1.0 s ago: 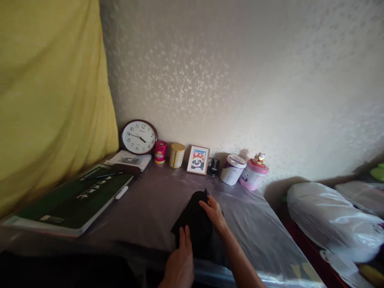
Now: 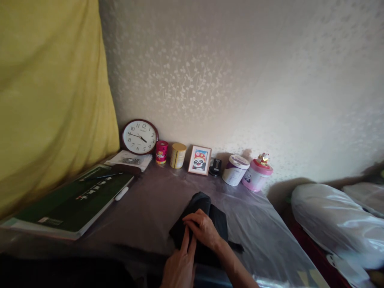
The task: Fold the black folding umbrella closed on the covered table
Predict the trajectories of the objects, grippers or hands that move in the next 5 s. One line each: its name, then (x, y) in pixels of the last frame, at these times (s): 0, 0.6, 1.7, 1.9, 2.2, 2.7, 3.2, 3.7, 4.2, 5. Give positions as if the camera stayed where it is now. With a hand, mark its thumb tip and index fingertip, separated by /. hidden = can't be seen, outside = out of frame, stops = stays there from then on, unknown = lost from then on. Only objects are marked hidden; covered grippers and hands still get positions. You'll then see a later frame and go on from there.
left hand: (187, 266)/(195, 235) (179, 264)/(194, 232) (185, 261)/(192, 231) (186, 258)/(190, 228) (186, 258)/(191, 229) (182, 262)/(190, 230) (184, 257)/(185, 237) (189, 255)/(196, 229) (187, 259)/(191, 229) (185, 257)/(188, 226)
right hand: (188, 222)/(182, 222) (197, 197)/(191, 199) (228, 224)/(227, 225) (227, 220)/(225, 226) (225, 213)/(223, 219) (206, 195)/(205, 200) (195, 198)/(195, 194) (188, 213)/(182, 212) (194, 209)/(188, 209) (228, 214)/(224, 217)

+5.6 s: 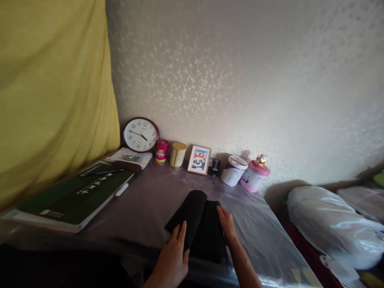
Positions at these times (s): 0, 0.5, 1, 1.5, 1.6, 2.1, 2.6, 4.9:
left hand: (183, 250)/(185, 221) (184, 250)/(185, 222) (181, 255)/(183, 224) (187, 248)/(196, 228) (194, 249)/(201, 231) (184, 248)/(192, 225) (180, 248)/(185, 225) (175, 250)/(176, 220)
right hand: (218, 206)/(216, 215) (210, 195)/(211, 204) (196, 192)/(194, 194) (192, 196)/(190, 198) (192, 196)/(190, 198) (190, 198)/(187, 199) (190, 201)/(184, 203) (222, 214)/(217, 214)

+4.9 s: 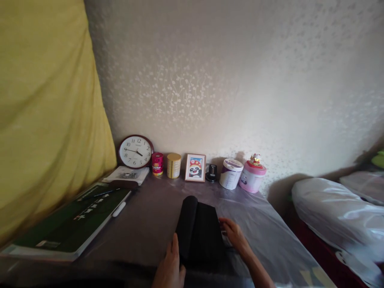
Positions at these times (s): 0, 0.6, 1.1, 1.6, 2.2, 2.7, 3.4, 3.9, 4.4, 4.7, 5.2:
black folding umbrella: (197, 232) (196, 231) (193, 233) (190, 232) (190, 230) (192, 231) (192, 233) (192, 232) (188, 232) stops
left hand: (176, 266)/(175, 234) (177, 267)/(177, 235) (174, 270)/(179, 237) (175, 263)/(177, 243) (173, 263)/(188, 237) (171, 267)/(186, 235) (170, 268)/(183, 235) (170, 269)/(181, 236) (169, 269)/(179, 236) (171, 269)/(177, 241) (182, 256)/(186, 235)
right hand: (220, 220)/(216, 221) (212, 213)/(212, 213) (188, 202)/(188, 200) (181, 208)/(180, 206) (183, 217)/(177, 217) (191, 196)/(187, 198) (214, 216)/(212, 221) (205, 207)/(205, 213) (187, 203)/(186, 204) (185, 204)/(184, 204) (178, 215)/(173, 218)

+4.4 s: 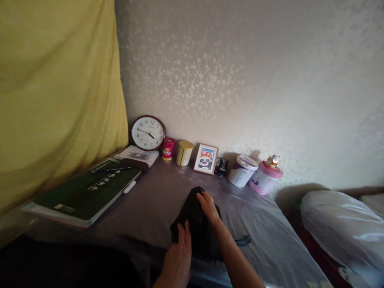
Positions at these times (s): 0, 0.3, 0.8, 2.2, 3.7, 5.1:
left hand: (176, 254)/(187, 225) (177, 254)/(185, 229) (190, 245)/(195, 225) (177, 253)/(189, 225) stops
right hand: (198, 193)/(196, 194) (195, 195)/(193, 194) (188, 204)/(183, 206) (223, 213)/(219, 219) (196, 197)/(196, 193) (192, 191)/(188, 196)

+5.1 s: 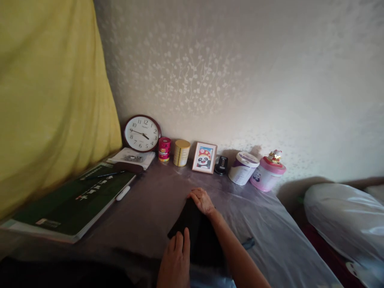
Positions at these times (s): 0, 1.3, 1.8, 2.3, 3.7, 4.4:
black folding umbrella: (197, 230) (208, 225) (199, 227) (205, 233) (198, 229) (200, 229)
left hand: (178, 263)/(187, 230) (183, 244)/(180, 219) (182, 244)/(183, 228) (183, 261)/(185, 224) (181, 256)/(181, 240) (178, 250)/(188, 229)

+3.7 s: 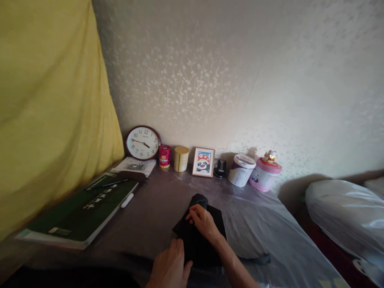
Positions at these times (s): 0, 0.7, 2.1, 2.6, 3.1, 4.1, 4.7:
left hand: (185, 257)/(184, 241) (182, 253)/(191, 231) (183, 263)/(188, 231) (180, 271)/(187, 231) (186, 254)/(186, 240) (182, 257)/(188, 230) (185, 260)/(189, 230)
right hand: (192, 210)/(189, 212) (192, 213)/(186, 216) (210, 212)/(210, 211) (193, 206)/(194, 201) (188, 211)/(186, 214) (191, 202)/(186, 206) (222, 212)/(220, 217)

